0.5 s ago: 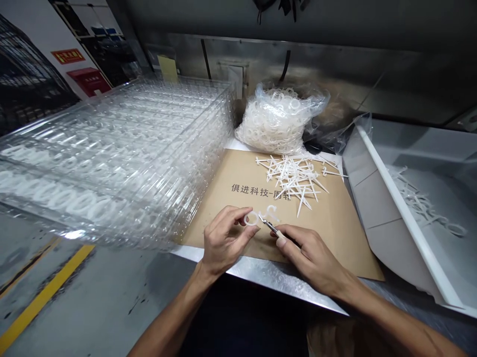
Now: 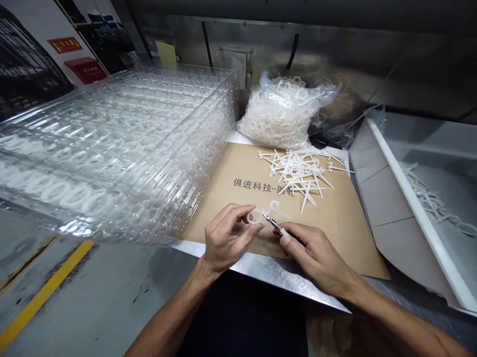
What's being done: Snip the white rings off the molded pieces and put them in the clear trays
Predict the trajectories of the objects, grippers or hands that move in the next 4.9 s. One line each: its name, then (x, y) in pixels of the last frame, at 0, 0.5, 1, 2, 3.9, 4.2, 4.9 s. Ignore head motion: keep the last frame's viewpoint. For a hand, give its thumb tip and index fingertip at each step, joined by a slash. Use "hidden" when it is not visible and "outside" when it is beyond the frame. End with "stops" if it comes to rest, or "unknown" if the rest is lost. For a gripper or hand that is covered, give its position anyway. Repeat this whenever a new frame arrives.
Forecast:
small metal snips: (277, 227) (278, 228) (278, 228) (277, 225) hidden (276, 226) (259, 269)
white plastic ring: (255, 216) (256, 217) (256, 218) (257, 216) outside outside hidden
left hand: (260, 223)/(256, 209) (261, 223)/(257, 209) (261, 224)/(257, 209) (262, 223)/(259, 211) outside/(27, 130) outside/(22, 129) (285, 210)/(293, 204)
right hand: (280, 235)/(275, 242) (280, 236)/(276, 243) (281, 236)/(274, 242) (280, 233)/(290, 252) unknown

